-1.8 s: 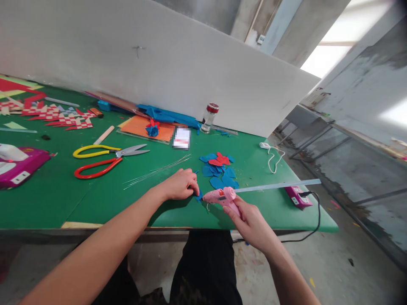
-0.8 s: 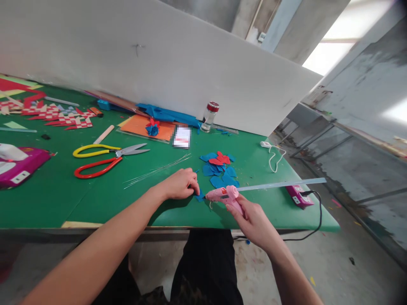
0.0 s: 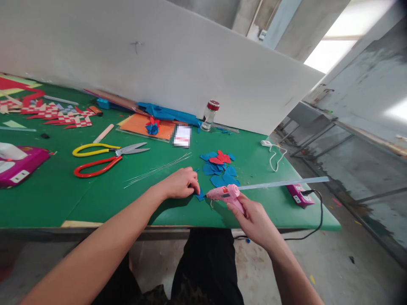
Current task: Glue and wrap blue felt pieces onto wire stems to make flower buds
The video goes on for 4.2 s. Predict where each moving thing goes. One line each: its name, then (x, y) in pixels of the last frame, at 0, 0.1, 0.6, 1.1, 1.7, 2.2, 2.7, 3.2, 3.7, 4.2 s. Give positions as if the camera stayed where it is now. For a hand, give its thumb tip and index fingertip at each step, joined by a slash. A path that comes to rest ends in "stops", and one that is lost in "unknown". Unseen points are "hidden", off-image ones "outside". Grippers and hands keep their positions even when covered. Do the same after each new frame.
pink hot glue gun: (229, 195) (230, 195) (225, 195) (225, 196) (225, 195) (226, 195) (231, 194) (229, 194) (228, 195) (250, 194)
right hand: (230, 203)/(224, 201) (231, 203)/(226, 203) (227, 204)/(222, 202) (226, 205)/(224, 212) (226, 204)/(224, 209) (227, 203)/(223, 205) (232, 202)/(229, 207) (230, 203)/(227, 205) (229, 204)/(226, 208) (253, 203)/(253, 214)

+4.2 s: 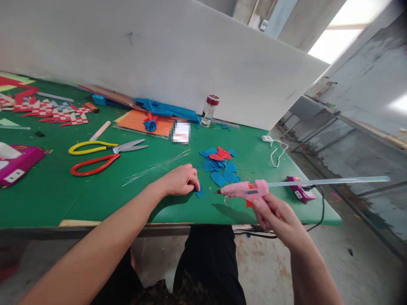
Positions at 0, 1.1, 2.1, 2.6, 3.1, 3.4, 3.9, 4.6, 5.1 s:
pink hot glue gun: (251, 191) (266, 188) stops
blue felt petal: (200, 192) (197, 189) (197, 171) (208, 162) (203, 154) (213, 151) stops
wire stem with blue felt tip: hidden hidden hidden (180, 179) (188, 158) (193, 145) (204, 161) stops
left hand: (192, 185)/(199, 193) (194, 185)/(193, 186) (194, 163)/(194, 167) (185, 166)/(186, 168) (173, 165)/(175, 169) (194, 152)/(188, 153) (208, 162)/(200, 168) stops
right hand: (253, 200)/(254, 210) (266, 182)/(271, 187) (214, 174)/(212, 171) (208, 160)/(206, 163) (207, 149)/(205, 152) (219, 147)/(216, 151) stops

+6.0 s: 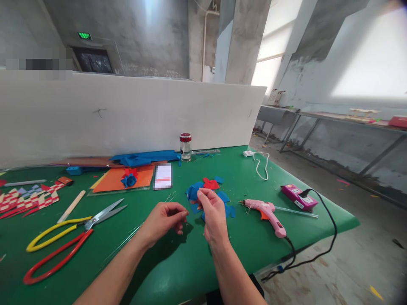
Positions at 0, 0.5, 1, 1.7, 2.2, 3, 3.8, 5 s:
blue felt petal: (193, 194) (189, 193) (191, 192) (180, 199) (179, 201) (177, 200) (178, 198) (173, 194)
wire stem with blue felt tip: (188, 211) (186, 209) (189, 210) (182, 214) (182, 217) (181, 215) (182, 213) (179, 211)
left hand: (193, 212)/(188, 218) (192, 209)/(188, 217) (190, 211)/(189, 213) (176, 202)/(179, 197) (176, 203)/(180, 200) (179, 203)/(173, 204) (181, 205)/(179, 206) (178, 202)/(172, 203)
right hand: (198, 190)/(196, 193) (184, 203)/(193, 187) (186, 199)/(193, 189) (178, 209)/(184, 196) (178, 212)/(183, 198) (174, 211)/(178, 206) (178, 206)/(180, 209) (176, 207)/(178, 211)

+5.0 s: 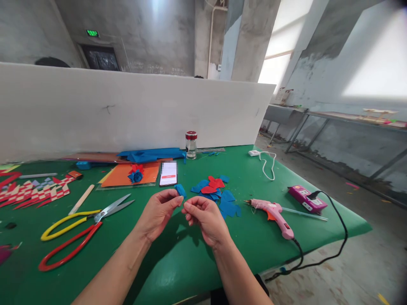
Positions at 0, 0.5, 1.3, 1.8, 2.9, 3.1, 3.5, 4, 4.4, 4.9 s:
blue felt petal: (181, 191) (180, 195) (183, 201) (189, 203) (191, 201) (185, 194) (177, 188) (174, 188) (178, 187) (175, 188)
wire stem with blue felt tip: (186, 207) (186, 209) (187, 215) (190, 216) (191, 215) (188, 210) (184, 206) (183, 205) (185, 202) (180, 205)
left hand: (185, 198)/(179, 199) (185, 202)/(183, 199) (187, 208)/(183, 208) (192, 211)/(187, 211) (193, 209)/(192, 212) (189, 201)/(186, 204) (183, 195)/(180, 198) (181, 194)/(178, 197) (181, 194)/(183, 192) (183, 195)/(176, 205)
right hand: (184, 203)/(185, 207) (183, 208)/(186, 211) (198, 191)/(188, 199) (192, 198)/(193, 202) (188, 202)/(191, 204) (189, 199)/(187, 200) (180, 208)/(183, 213) (180, 207)/(183, 211) (183, 205)/(184, 211) (179, 208)/(180, 214)

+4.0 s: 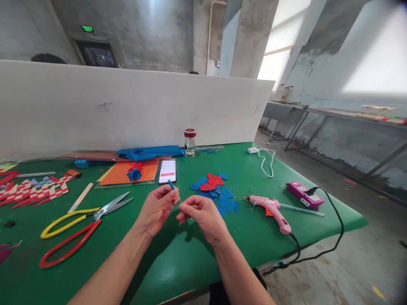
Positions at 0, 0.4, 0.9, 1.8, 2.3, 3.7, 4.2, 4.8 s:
blue felt petal: (172, 186) (176, 184) (173, 186) (170, 185) (169, 185) (161, 181) stops
left hand: (179, 191)/(176, 195) (179, 191)/(182, 189) (181, 192)/(174, 202) (177, 191)/(179, 194) (178, 190)/(176, 196) (170, 186)/(172, 187) stops
right hand: (178, 204)/(181, 208) (181, 202)/(182, 208) (177, 205)/(178, 211) (174, 207)/(172, 210) (176, 205)/(173, 211) (175, 210)/(171, 207) (179, 205)/(173, 205) (175, 213)/(172, 211)

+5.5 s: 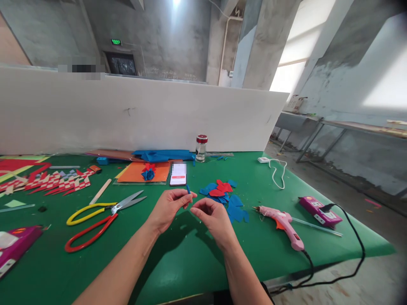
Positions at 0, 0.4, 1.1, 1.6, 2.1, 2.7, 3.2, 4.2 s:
blue felt petal: (188, 190) (191, 190) (195, 193) (196, 187) stops
left hand: (196, 195)/(195, 201) (189, 190)/(194, 193) (199, 198)/(197, 204) stops
right hand: (190, 208)/(192, 210) (193, 206)/(194, 211) (198, 194)/(195, 196) (200, 186)/(195, 191) (191, 194)/(192, 196) (192, 194)/(192, 196) (193, 193)/(193, 197) (195, 195)/(195, 194)

